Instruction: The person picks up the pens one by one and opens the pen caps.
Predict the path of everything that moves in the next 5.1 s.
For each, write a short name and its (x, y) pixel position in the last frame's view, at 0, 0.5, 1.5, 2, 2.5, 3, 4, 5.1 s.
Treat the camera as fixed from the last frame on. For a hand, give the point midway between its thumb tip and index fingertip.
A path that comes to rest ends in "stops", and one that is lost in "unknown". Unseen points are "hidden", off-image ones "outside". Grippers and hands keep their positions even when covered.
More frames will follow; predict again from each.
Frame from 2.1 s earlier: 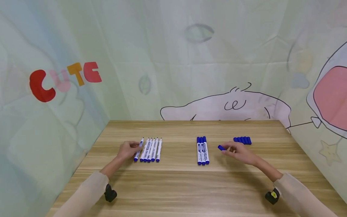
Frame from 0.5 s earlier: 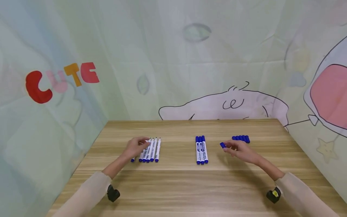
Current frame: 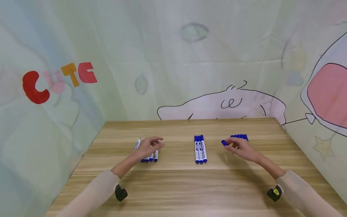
blue pen cap: (224, 143) (228, 138) (244, 132) (251, 133) (250, 137) stops
left hand: (157, 141) (169, 144) (175, 148) (176, 150) (177, 151) (177, 151) (181, 149) (186, 145)
right hand: (217, 145) (222, 140) (236, 133) (242, 133) (243, 137) (242, 137) (248, 137) (224, 142)

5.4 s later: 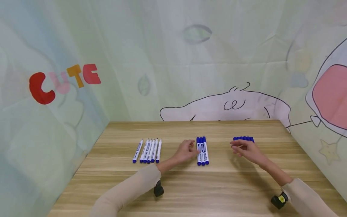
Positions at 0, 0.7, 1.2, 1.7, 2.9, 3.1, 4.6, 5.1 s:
white marker pen: (199, 153) (199, 153) (196, 152) (189, 151) (184, 148) (185, 148) (194, 147) (195, 146)
blue pen cap: (198, 140) (198, 140) (198, 140) (193, 141) (196, 147) (198, 148) (206, 146) (207, 146)
left hand: (190, 146) (192, 147) (190, 147) (183, 149) (177, 147) (178, 147) (192, 147) (192, 146)
right hand: (224, 145) (223, 145) (223, 145) (223, 146) (217, 146) (215, 145) (198, 147) (198, 148)

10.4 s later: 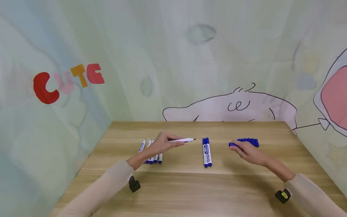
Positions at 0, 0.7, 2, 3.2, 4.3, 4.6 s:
white marker pen: (182, 140) (182, 143) (158, 140) (131, 148) (136, 152) (137, 152)
blue pen cap: hidden (229, 145) (232, 148) (235, 150) (236, 153) (238, 152)
left hand: (176, 140) (178, 142) (153, 141) (127, 145) (133, 147) (133, 146)

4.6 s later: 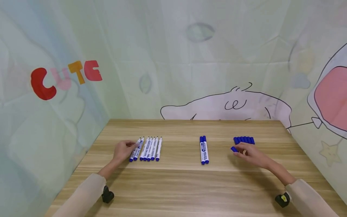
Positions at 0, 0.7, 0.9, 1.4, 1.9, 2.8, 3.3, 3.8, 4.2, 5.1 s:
blue pen cap: (234, 149) (243, 141) (247, 138) (256, 134) (259, 135) (256, 140) stops
left hand: (131, 144) (143, 139) (150, 140) (161, 143) (164, 145) (165, 146) (166, 146) (168, 146) (173, 145) (186, 143)
right hand: (226, 152) (235, 142) (239, 139) (247, 136) (252, 136) (249, 139) (250, 140) (251, 139) (254, 139) (232, 138)

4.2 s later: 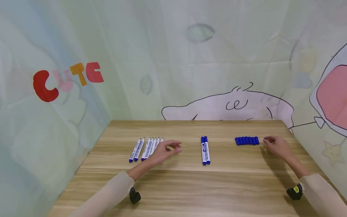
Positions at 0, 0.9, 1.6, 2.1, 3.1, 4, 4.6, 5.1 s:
white marker pen: (203, 152) (203, 152) (203, 152) (201, 152) (187, 152) (193, 153) (192, 150) (194, 150)
blue pen cap: (202, 139) (202, 139) (203, 139) (201, 139) (198, 144) (210, 153) (206, 151) (207, 150)
left hand: (174, 146) (188, 143) (196, 144) (193, 145) (182, 151) (189, 152) (189, 150) (193, 151)
right hand: (255, 139) (233, 138) (224, 142) (222, 144) (222, 146) (205, 146) (199, 153) (197, 152)

